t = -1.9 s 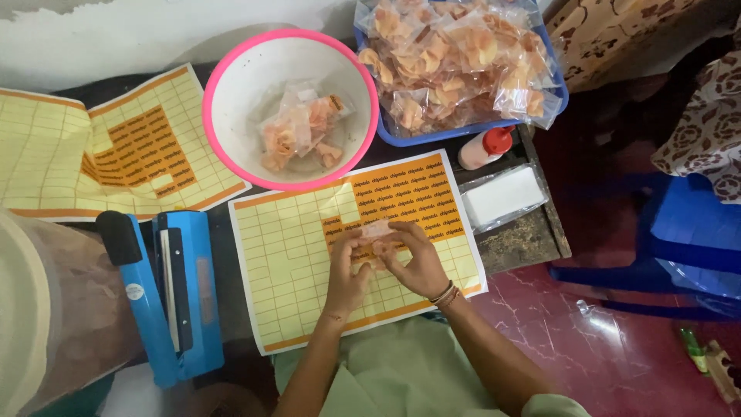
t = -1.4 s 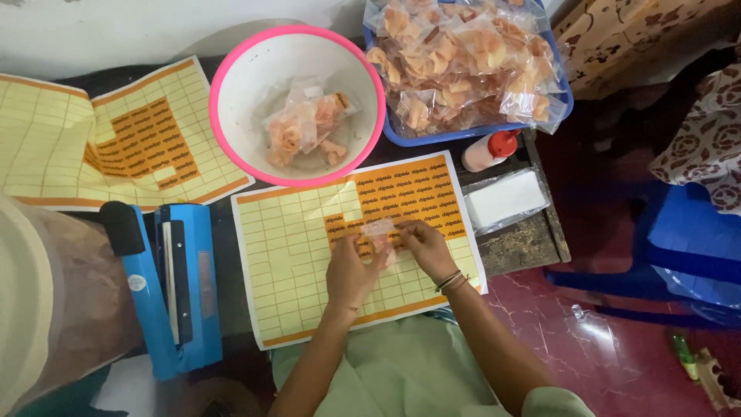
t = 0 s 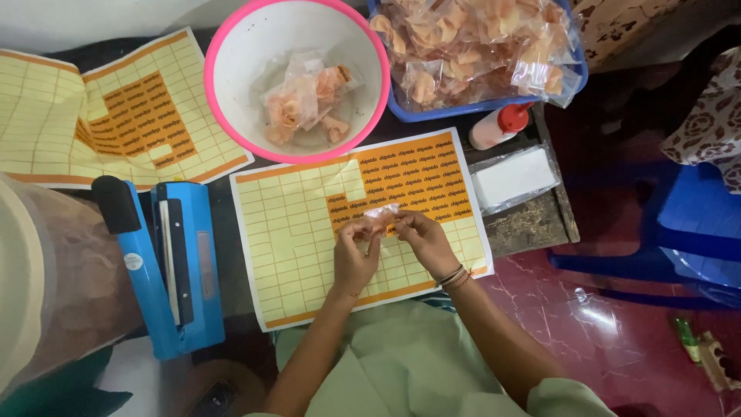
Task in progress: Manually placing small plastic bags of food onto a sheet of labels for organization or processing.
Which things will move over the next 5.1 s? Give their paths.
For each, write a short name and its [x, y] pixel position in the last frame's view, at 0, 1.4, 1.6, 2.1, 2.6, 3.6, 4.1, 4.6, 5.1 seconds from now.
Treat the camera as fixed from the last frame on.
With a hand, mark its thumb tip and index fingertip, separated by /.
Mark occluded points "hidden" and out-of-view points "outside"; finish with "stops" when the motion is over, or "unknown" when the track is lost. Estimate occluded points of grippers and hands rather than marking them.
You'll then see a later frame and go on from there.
small clear plastic bag of chips: [380, 220] [381, 232] [381, 234] [381, 235] [379, 236] stops
left hand: [378, 234]/[361, 223] [368, 236]/[369, 240] [371, 236]/[370, 241] [380, 238]/[374, 240] [383, 238]/[364, 231] [384, 241]/[363, 223] stops
right hand: [395, 223]/[396, 231] [400, 247]/[400, 248] [395, 242]/[400, 247] [392, 242]/[399, 246] [391, 246]/[398, 253] stops

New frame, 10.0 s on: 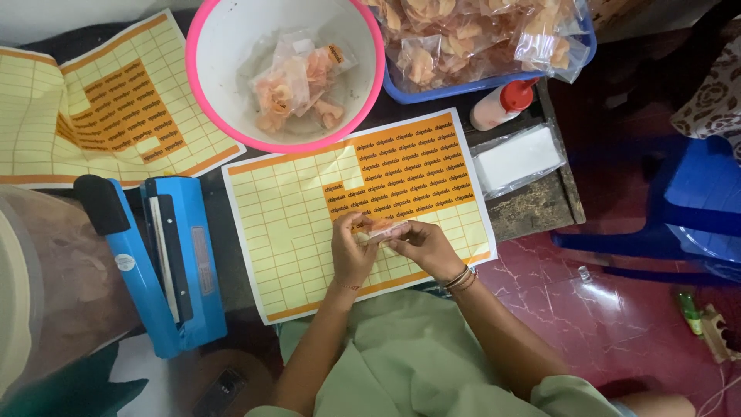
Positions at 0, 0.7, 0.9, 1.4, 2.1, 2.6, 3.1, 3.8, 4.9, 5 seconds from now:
small clear plastic bag of chips: [381, 231] [384, 229] [382, 222] [384, 209] [377, 207] stops
left hand: [387, 233]/[360, 212] [382, 235]/[358, 212] [381, 233]/[351, 215] [377, 224]/[373, 219] [380, 231]/[375, 228] [377, 234]/[371, 237] [376, 236]/[369, 239] [378, 235]/[371, 239] [373, 235]/[367, 245] [372, 235]/[367, 245]
right hand: [386, 245]/[388, 240] [384, 242]/[388, 243] [385, 242]/[390, 246] [389, 234]/[393, 240] [384, 231]/[381, 225] [387, 237]/[385, 231] stops

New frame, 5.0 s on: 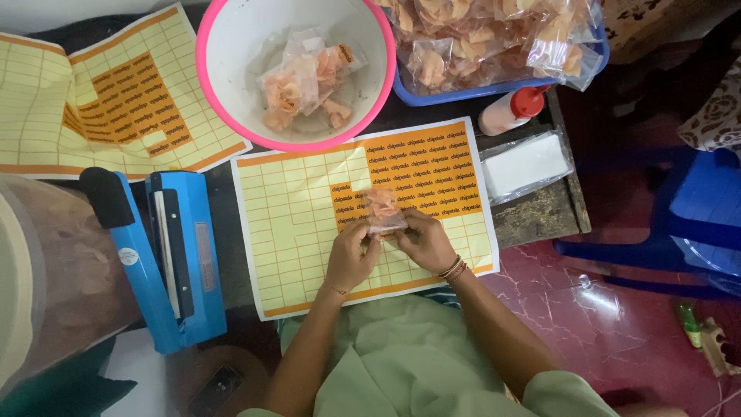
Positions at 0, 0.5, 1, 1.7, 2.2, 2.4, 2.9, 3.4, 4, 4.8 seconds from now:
small clear plastic bag of chips: [383, 211] [383, 211] [383, 211] [383, 211] [383, 210] [382, 210] [385, 215] [384, 227] stops
left hand: [377, 236]/[372, 245] [378, 235]/[377, 240] [377, 235]/[372, 243] [375, 236]/[373, 243] [372, 234]/[374, 240] [368, 233]/[372, 233] [360, 239]/[374, 230] [377, 242]/[371, 227] [373, 235]/[364, 221] [370, 234]/[379, 231]

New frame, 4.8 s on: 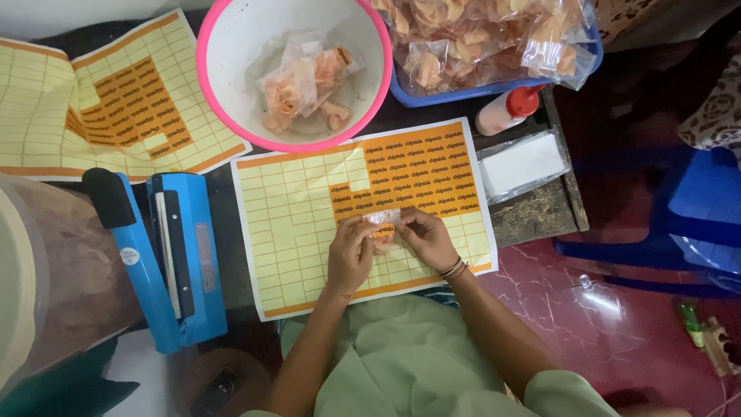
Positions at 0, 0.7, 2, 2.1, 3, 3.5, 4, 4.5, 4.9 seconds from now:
left hand: [368, 233]/[377, 230] [368, 231]/[374, 226] [369, 230]/[377, 228] [369, 230]/[378, 229] [369, 232]/[379, 234] [367, 230]/[378, 232] [369, 232]/[379, 230] [373, 236]/[370, 223] [377, 238]/[364, 210]
right hand: [396, 226]/[397, 228] [396, 232]/[396, 212] [397, 229]/[389, 226] [397, 229]/[389, 226] [401, 228]/[388, 226] [401, 226]/[389, 226] [402, 225]/[389, 225] [394, 236]/[405, 199] [385, 240]/[396, 202]

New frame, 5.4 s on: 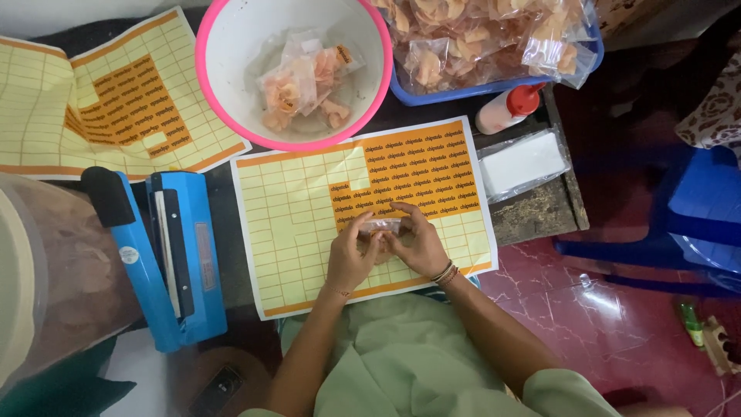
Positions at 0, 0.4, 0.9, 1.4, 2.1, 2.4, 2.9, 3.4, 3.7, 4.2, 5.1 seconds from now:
left hand: [381, 235]/[372, 211] [376, 233]/[369, 209] [379, 235]/[369, 211] [376, 234]/[368, 211] [374, 233]/[366, 210] [369, 230]/[363, 208] [368, 232]/[361, 207] [372, 230]/[374, 227] stops

